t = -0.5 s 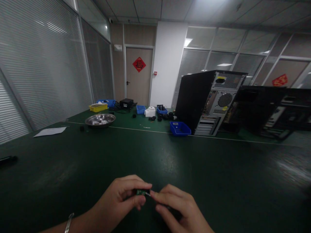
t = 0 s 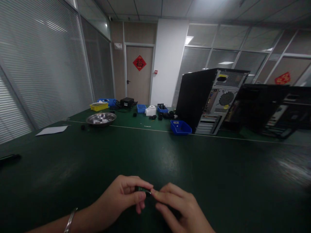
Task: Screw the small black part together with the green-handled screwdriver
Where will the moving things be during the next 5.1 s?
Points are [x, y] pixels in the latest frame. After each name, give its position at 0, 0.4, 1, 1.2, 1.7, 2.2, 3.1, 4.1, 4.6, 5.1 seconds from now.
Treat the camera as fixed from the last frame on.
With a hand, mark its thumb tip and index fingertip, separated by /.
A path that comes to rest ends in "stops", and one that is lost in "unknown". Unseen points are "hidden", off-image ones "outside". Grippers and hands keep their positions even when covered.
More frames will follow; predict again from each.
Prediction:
green-handled screwdriver: [161, 202] [170, 196] [169, 198] [169, 198] [163, 226] [173, 205] [167, 216] [168, 212] [167, 211] [166, 198]
small black plastic housing: [144, 190] [143, 187] [138, 222] [141, 225] [142, 223] [148, 200] [149, 205] [105, 141] [98, 139] [137, 171]
tiny green circuit board: [142, 190] [140, 184] [147, 218] [151, 232] [151, 232] [157, 202] hidden hidden hidden hidden
left hand: [149, 197]/[155, 190] [146, 191]/[146, 186] outside/[143, 222] outside/[154, 218] outside/[145, 220] [149, 220]/[151, 193] [152, 228]/[153, 200] [104, 142]/[109, 137] [97, 140]/[102, 136] [139, 166]/[146, 167]
right hand: [159, 206]/[147, 197] [162, 196]/[152, 185] [161, 197]/[152, 185] [161, 197]/[151, 186] outside/[151, 229] [157, 212]/[157, 202] [158, 217]/[152, 205] [162, 214]/[151, 201] [161, 214]/[152, 205] [161, 206]/[155, 185]

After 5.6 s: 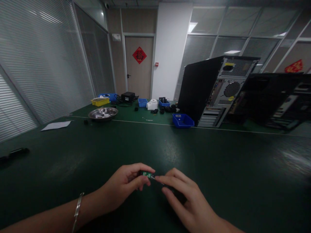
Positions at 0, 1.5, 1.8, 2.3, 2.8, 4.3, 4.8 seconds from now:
small black plastic housing: [147, 174] [146, 178] [147, 176] [143, 164] [146, 175] [148, 183] [148, 177]
tiny green circuit board: [147, 175] [147, 178] [148, 176] [142, 167] [145, 177] [148, 181] [147, 175]
left hand: [149, 178]/[155, 174] [152, 185]/[158, 178] [153, 185]/[157, 176] [148, 170]/[148, 160] [150, 183]/[150, 168] [150, 185]/[154, 191] [149, 179]/[149, 176]

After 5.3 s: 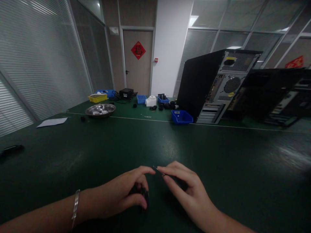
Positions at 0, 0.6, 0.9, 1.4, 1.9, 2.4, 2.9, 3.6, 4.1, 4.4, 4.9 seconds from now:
green-handled screwdriver: [174, 179] [174, 174] [173, 173] [171, 181] [173, 173] [172, 176] [171, 181] [172, 179] [167, 186] stops
small black plastic housing: [145, 196] [150, 187] [148, 185] [148, 185] [151, 182] [150, 181] [149, 179] [152, 182] stops
tiny green circuit board: [153, 176] [165, 182] [165, 182] [163, 184] [161, 182] [160, 181] [159, 180] [158, 179] [155, 184] stops
left hand: [146, 205]/[156, 176] [150, 209]/[160, 181] [146, 198]/[158, 183] [147, 200]/[157, 181] [147, 197]/[157, 177] [149, 197]/[155, 175] [148, 194]/[153, 173] [152, 200]/[155, 176] [153, 200]/[157, 180] [153, 198]/[156, 176] [153, 200]/[155, 181]
right hand: [165, 177]/[156, 169] [166, 172]/[159, 165] [172, 178]/[165, 173] [169, 190]/[163, 181] [166, 176]/[163, 177] [169, 179]/[163, 179] [170, 188]/[160, 187] [164, 184]/[163, 180] [161, 191]/[157, 188] stops

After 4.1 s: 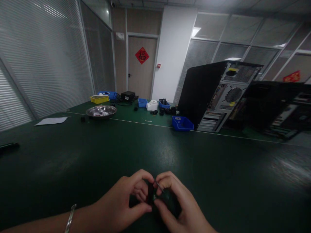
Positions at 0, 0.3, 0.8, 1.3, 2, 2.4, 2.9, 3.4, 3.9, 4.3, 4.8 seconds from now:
green-handled screwdriver: [168, 197] [169, 197] [168, 198] [164, 201] [173, 191] [172, 191] [165, 194] [167, 193] [165, 195] [165, 196] [164, 199]
small black plastic housing: [151, 194] [150, 192] [150, 194] [151, 193] [103, 131] [93, 130] [144, 182] [144, 177] [144, 181] [144, 183] [144, 186]
tiny green circuit board: [155, 195] [154, 194] [154, 196] hidden hidden hidden [142, 182] [143, 177] [144, 182] [144, 183] [145, 186]
left hand: [152, 212]/[157, 191] [151, 210]/[156, 186] [152, 212]/[155, 191] [155, 209]/[155, 193] [104, 132]/[108, 129] [93, 125]/[99, 124] [146, 171]/[154, 186] [144, 169]/[150, 178] [146, 186]/[152, 181] [145, 176]/[152, 183] [145, 178]/[153, 186]
right hand: [161, 203]/[158, 200] [161, 201]/[159, 198] [160, 203]/[158, 198] [165, 209]/[155, 197] [167, 190]/[160, 181] [166, 192]/[159, 189] [164, 200]/[152, 185] [165, 199]/[153, 187] [163, 203]/[150, 191] stops

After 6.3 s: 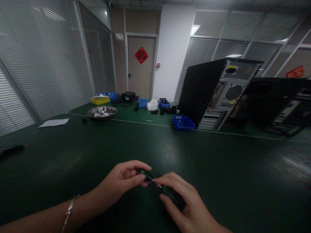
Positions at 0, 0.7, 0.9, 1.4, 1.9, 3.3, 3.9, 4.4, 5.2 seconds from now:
small black plastic housing: [146, 175] [148, 177] [147, 178] [147, 178] [147, 179] [148, 179] [147, 182] stops
tiny green circuit board: [145, 176] [146, 179] [146, 180] [146, 180] [146, 179] [146, 179] [145, 183] stops
left hand: [149, 178]/[151, 168] [148, 177]/[150, 174] [148, 178]/[149, 175] [147, 175]/[150, 174] [147, 175]/[150, 175] [150, 173]/[156, 178] [146, 177]/[154, 181] [147, 176]/[155, 183] [146, 179]/[155, 184]
right hand: [164, 197]/[153, 185] [163, 198]/[152, 187] [163, 199]/[151, 188] [163, 197]/[152, 188] [164, 198]/[153, 186] [164, 196]/[153, 185] [164, 200]/[151, 190] [163, 198]/[152, 188] [164, 202]/[153, 192]

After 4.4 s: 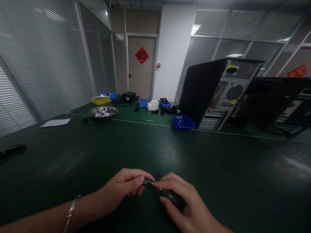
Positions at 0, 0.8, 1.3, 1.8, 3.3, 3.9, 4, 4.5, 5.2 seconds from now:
small black plastic housing: [148, 183] [148, 184] [148, 185] [142, 182] [149, 175] [149, 178] stops
tiny green circuit board: [147, 183] [147, 184] [147, 184] [143, 180] [147, 175] [147, 179] stops
left hand: [147, 176]/[156, 183] [147, 179]/[155, 184] [147, 179]/[155, 187] [146, 171]/[146, 181] [147, 173]/[149, 171] [149, 180]/[149, 176] stops

